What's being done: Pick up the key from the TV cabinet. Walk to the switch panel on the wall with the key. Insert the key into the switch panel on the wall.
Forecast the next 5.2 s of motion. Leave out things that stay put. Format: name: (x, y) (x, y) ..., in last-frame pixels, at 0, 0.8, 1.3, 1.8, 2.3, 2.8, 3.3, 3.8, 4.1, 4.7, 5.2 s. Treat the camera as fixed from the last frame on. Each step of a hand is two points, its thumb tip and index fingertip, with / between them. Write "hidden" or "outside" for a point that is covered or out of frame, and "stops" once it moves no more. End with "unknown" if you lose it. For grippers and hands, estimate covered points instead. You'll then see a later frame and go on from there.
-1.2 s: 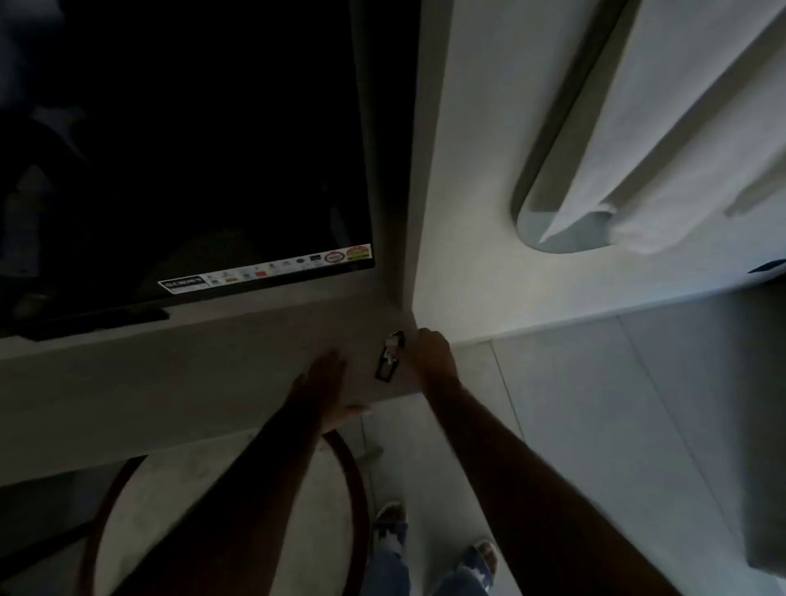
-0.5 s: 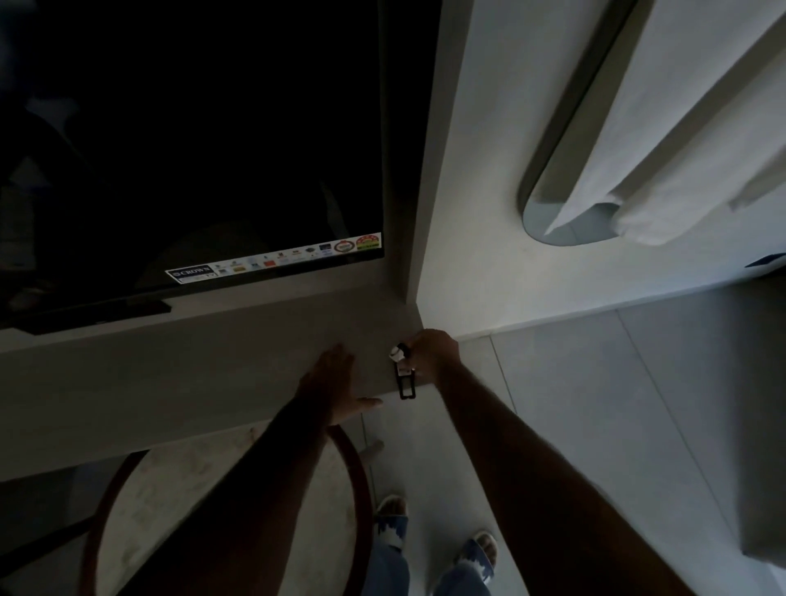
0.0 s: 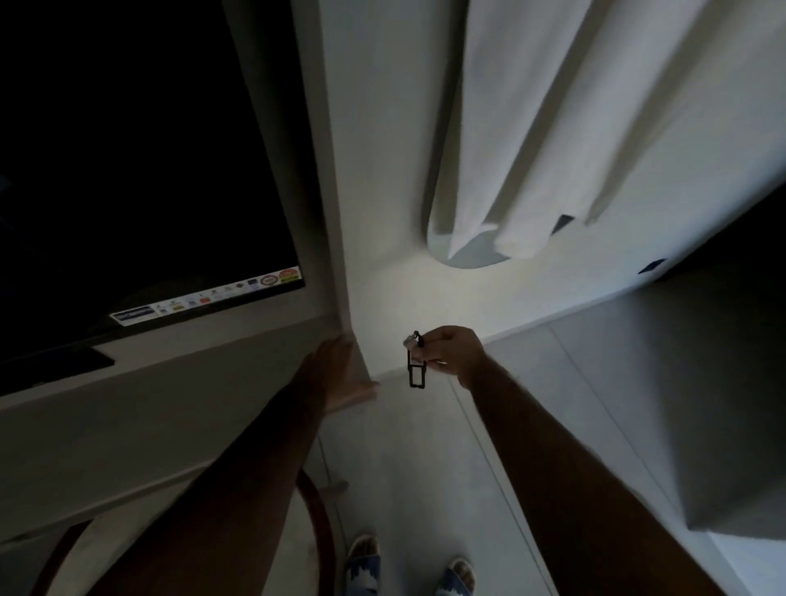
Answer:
key with black rectangular key tag: (416, 360) outside outside outside outside outside outside outside outside outside outside
left hand: (380, 387)/(350, 337) (671, 306)/(639, 208) outside outside outside outside outside outside outside outside outside
right hand: (415, 359)/(420, 347) outside outside outside outside outside outside outside outside outside outside

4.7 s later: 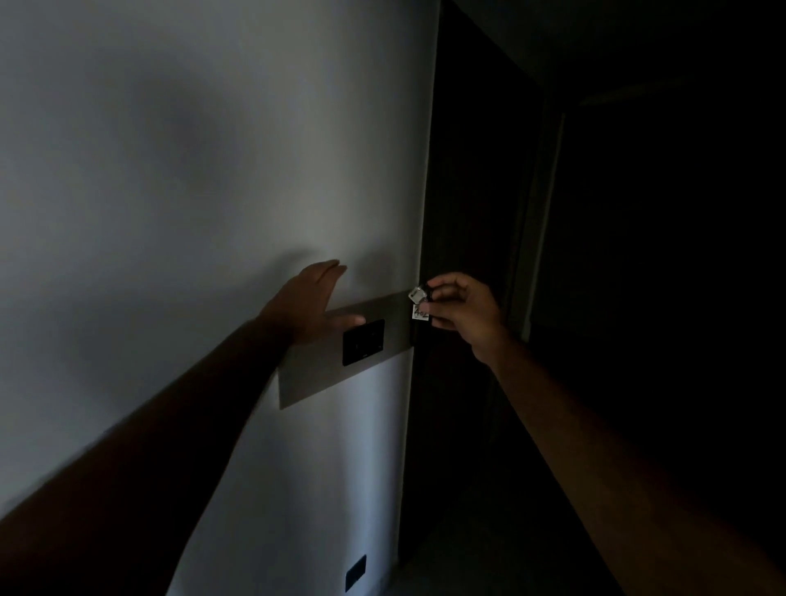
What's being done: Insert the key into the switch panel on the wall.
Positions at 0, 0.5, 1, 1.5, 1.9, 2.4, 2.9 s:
key with black rectangular key tag: (421, 315) (423, 291) (407, 280) (393, 278) (393, 282) (385, 306) (378, 314)
left hand: (361, 320)/(341, 267) (382, 303)/(358, 261) (377, 288)/(348, 251) (375, 272)/(353, 234) (371, 266)/(344, 231) (364, 269)/(336, 232) (366, 268)/(336, 231)
right hand: (421, 310)/(427, 291) (424, 289)/(428, 270) (407, 279)/(409, 260) (395, 277)/(393, 259) (393, 281)/(389, 265) (385, 304)/(382, 291) (380, 310)/(375, 298)

